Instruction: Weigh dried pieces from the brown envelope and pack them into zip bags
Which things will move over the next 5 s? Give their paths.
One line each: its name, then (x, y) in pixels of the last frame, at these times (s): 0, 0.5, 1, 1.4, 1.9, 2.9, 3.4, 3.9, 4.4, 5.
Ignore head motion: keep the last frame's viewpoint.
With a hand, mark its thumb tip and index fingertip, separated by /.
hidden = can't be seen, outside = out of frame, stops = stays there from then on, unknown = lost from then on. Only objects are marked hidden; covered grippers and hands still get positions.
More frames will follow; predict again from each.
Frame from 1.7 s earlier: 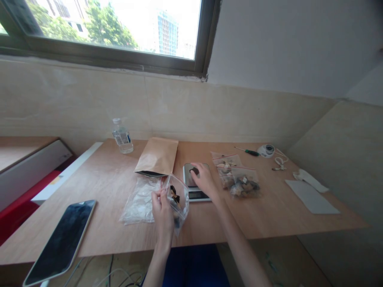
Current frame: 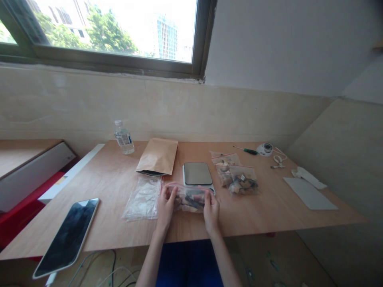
left hand: (177, 187)/(177, 186) (174, 189)/(175, 193) (172, 190)/(173, 192) (173, 190)/(174, 192) (173, 190)/(176, 192) (180, 193)/(180, 191) (183, 194)/(184, 192) (185, 195)/(185, 194) (186, 196)/(186, 195) (190, 200)/(191, 200)
right hand: (208, 190)/(198, 187) (208, 190)/(204, 192) (212, 190)/(207, 190) (213, 191)/(209, 190) (213, 191)/(209, 191) (209, 192)/(208, 191) (205, 193)/(203, 192) (205, 194)/(204, 194) (201, 196)/(200, 198) (194, 199)/(192, 204)

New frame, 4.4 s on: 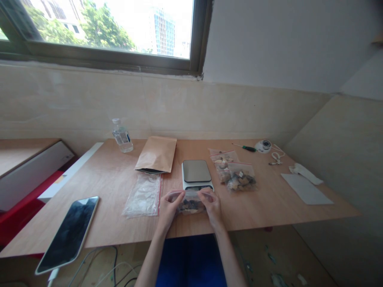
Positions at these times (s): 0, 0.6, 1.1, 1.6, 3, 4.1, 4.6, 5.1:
clear zip bag of dried pieces: (190, 202) (189, 203) (188, 203) (188, 202) (237, 190) stops
brown paper envelope: (157, 155) (157, 155) (157, 155) (157, 155) (158, 155) (164, 166) stops
left hand: (184, 193)/(185, 192) (188, 197)/(190, 197) (185, 195)/(186, 196) (180, 192)/(182, 197) (145, 169)/(148, 162) (162, 182)/(165, 176) stops
right hand: (199, 193)/(198, 195) (193, 195)/(190, 201) (189, 196)/(190, 200) (195, 194)/(192, 199) (232, 193)/(236, 181) unknown

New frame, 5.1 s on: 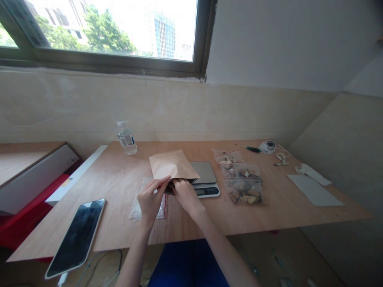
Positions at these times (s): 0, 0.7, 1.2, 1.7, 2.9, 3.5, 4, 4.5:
left hand: (167, 183)/(169, 177) (166, 175)/(167, 171) (163, 174)/(163, 170) (163, 176)/(164, 172) (163, 180)/(165, 176) (165, 189)/(168, 185) (164, 183)/(165, 180) (157, 177)/(159, 174)

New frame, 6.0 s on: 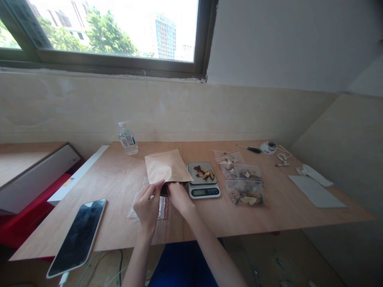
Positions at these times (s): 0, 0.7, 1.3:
left hand: (161, 185)/(163, 181) (159, 178)/(160, 175) (158, 177)/(159, 174)
right hand: (168, 186)/(161, 185) (198, 180)/(192, 174) (195, 176)/(191, 172)

